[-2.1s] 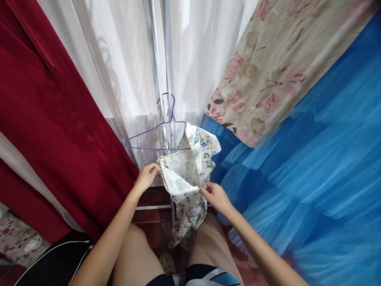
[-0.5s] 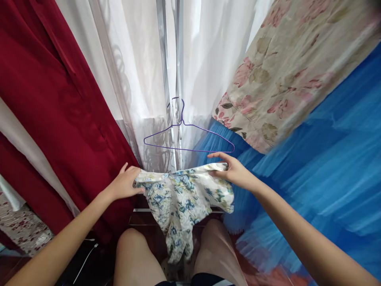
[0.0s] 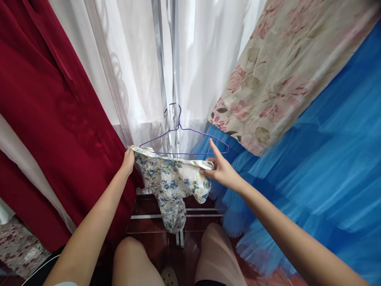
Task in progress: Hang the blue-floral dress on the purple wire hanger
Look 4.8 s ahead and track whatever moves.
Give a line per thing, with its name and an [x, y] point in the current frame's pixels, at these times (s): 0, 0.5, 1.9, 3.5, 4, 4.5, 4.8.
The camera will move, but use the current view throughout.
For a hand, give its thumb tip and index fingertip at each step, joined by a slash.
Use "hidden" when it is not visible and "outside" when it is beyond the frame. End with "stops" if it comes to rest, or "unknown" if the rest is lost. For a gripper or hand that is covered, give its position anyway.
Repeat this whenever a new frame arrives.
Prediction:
blue-floral dress: [173, 181] [177, 190] [178, 180] hidden hidden [166, 196] [168, 187]
purple wire hanger: [180, 135] [182, 130] [178, 133] hidden hidden [167, 137] [167, 137]
left hand: [136, 149]/[139, 150] [148, 158]/[151, 156] unknown
right hand: [204, 172]/[210, 142] [212, 150]/[218, 129] [216, 154]/[215, 156] [209, 248]/[191, 224] [200, 240]/[190, 239] [179, 209]/[182, 221] [173, 219]/[179, 228]

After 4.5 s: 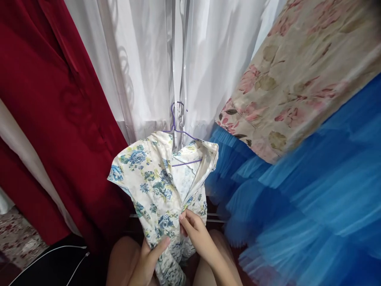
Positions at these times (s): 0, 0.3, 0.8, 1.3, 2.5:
blue-floral dress: [167, 199] [170, 190] [172, 189] [169, 195] [199, 238]
left hand: [166, 230]/[163, 218] [173, 229]/[169, 216] [182, 227]/[185, 228] [176, 152]/[180, 148] [204, 200]/[207, 188]
right hand: [180, 215]/[183, 228] [173, 225]/[179, 235] [179, 139]/[179, 147] [177, 152]/[180, 159] [200, 204]/[196, 206]

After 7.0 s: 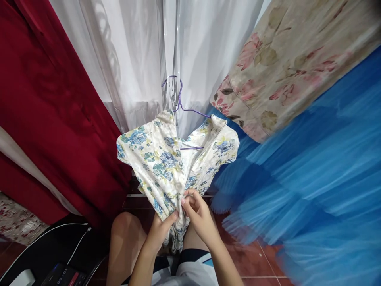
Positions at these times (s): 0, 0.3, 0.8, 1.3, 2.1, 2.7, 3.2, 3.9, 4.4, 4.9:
blue-floral dress: [176, 171] [176, 172] [181, 166] [180, 166] [184, 160] [196, 171] [206, 168] [198, 216] [175, 196] [171, 169]
left hand: [176, 212]/[172, 196] [167, 205]/[159, 196] [183, 208]/[185, 211] [186, 215]/[191, 212] [148, 118]/[150, 120] [153, 153]/[154, 156] [207, 176]/[210, 174] [175, 198]/[175, 204] [124, 168]/[129, 165] [138, 136]/[141, 135]
right hand: [183, 200]/[184, 200] [186, 200]/[189, 213] [185, 198]/[186, 206] [185, 124]/[182, 131] [184, 147]/[190, 155] [219, 177]/[221, 185] [212, 179]/[189, 182] [213, 212]/[213, 211] [207, 180]/[206, 181] unknown

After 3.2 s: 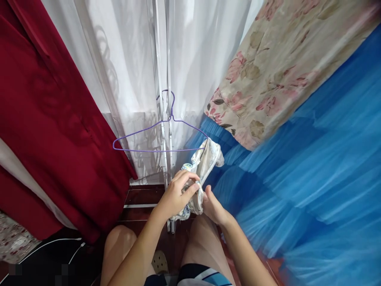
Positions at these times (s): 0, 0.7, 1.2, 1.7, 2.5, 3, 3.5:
blue-floral dress: [198, 176] [193, 226] [169, 205] [166, 177] [169, 181] stops
left hand: [198, 185]/[201, 182] [170, 207]/[171, 213] [119, 177]/[124, 174] [134, 145]/[137, 144] [137, 147]/[140, 149] unknown
right hand: [204, 187]/[182, 191] [206, 221]/[207, 220] [200, 188]/[199, 190] unknown

